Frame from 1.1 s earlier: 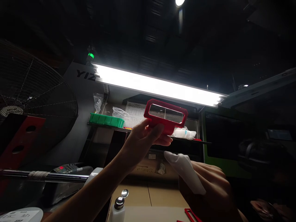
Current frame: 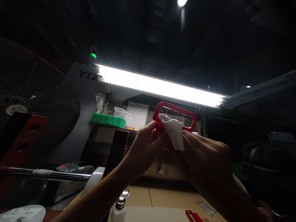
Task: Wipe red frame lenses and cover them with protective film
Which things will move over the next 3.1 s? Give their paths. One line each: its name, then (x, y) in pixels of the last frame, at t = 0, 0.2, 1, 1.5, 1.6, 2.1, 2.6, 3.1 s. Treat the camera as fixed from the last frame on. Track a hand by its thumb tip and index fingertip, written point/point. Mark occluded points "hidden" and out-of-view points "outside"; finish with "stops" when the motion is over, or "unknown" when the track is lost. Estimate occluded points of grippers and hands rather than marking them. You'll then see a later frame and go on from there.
red plastic frame with clear lens: (175, 117) (174, 117) (172, 120) (171, 120) (172, 121) (168, 121) stops
white wiping cloth: (173, 130) (169, 129) (167, 139) (172, 135) (171, 135) (167, 140) (174, 139) (175, 144)
left hand: (184, 132)/(174, 136) (182, 133)/(174, 135) (179, 138)/(174, 139) (175, 136)/(171, 140) (172, 138)/(170, 141) (165, 146)/(165, 152) (171, 141)/(165, 143) (174, 142)/(166, 143)
right hand: (173, 137)/(169, 133) (171, 135)/(166, 128) (167, 141)/(165, 144) (167, 140)/(162, 134) (167, 139)/(161, 134) (165, 142)/(161, 149) (167, 144)/(168, 157) (167, 147)/(163, 152)

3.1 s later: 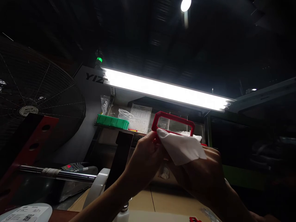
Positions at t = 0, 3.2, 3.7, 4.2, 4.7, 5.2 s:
red plastic frame with clear lens: (173, 125) hidden hidden outside outside outside
white wiping cloth: (181, 148) outside outside outside outside outside
roll of clear protective film: (99, 186) (99, 186) (99, 186) (71, 201) (77, 200) (91, 196)
right hand: (173, 151)/(169, 155) outside outside outside outside outside

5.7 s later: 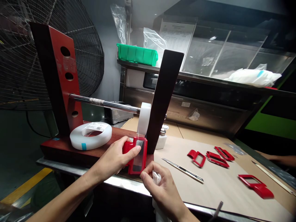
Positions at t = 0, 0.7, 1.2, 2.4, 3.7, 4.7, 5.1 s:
red plastic frame with clear lens: (137, 155) (137, 155) (137, 155) (136, 156) (135, 157) (133, 160) (128, 162)
white wiping cloth: (158, 191) (158, 188) (157, 180) (152, 192) (177, 153) (153, 149) (171, 153)
slim metal utility knife: (183, 170) (183, 170) (183, 170) (183, 170) (164, 142) (146, 141) (164, 146)
left hand: (142, 145)/(135, 150) (143, 145)/(134, 150) (142, 145)/(134, 149) (142, 145)/(131, 151) (139, 139)/(127, 152) (137, 140)/(131, 152) (132, 144)/(125, 156)
right hand: (141, 173)/(146, 182) (140, 174)/(146, 183) (142, 172)/(150, 184) (156, 176)/(142, 160) (178, 145)/(169, 144) (159, 142)/(152, 145) (172, 149)/(167, 151)

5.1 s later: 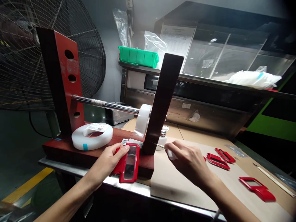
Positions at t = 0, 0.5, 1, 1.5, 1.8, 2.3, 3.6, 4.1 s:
red plastic frame with clear lens: (128, 163) (128, 171) (134, 175) (134, 185) (132, 155) (128, 154) (138, 154) (138, 155)
white wiping cloth: (171, 154) (195, 187) (185, 182) (173, 194) (151, 177) (161, 172) (164, 202) (164, 202)
slim metal utility knife: (164, 147) (173, 170) (177, 172) (184, 176) (190, 179) stops
left hand: (132, 144)/(126, 156) (139, 152)/(122, 160) (136, 148)/(129, 165) (132, 153)/(124, 173) (120, 137)/(121, 140) (125, 138)/(123, 137) (137, 139)/(133, 144) (142, 144)/(132, 142)
right hand: (172, 150)/(167, 152) (173, 170)/(172, 170) (160, 156)/(160, 166) (143, 170)/(143, 177) (139, 172)/(140, 176) (144, 144)/(144, 148) (142, 173)/(147, 184) (144, 173)/(149, 185)

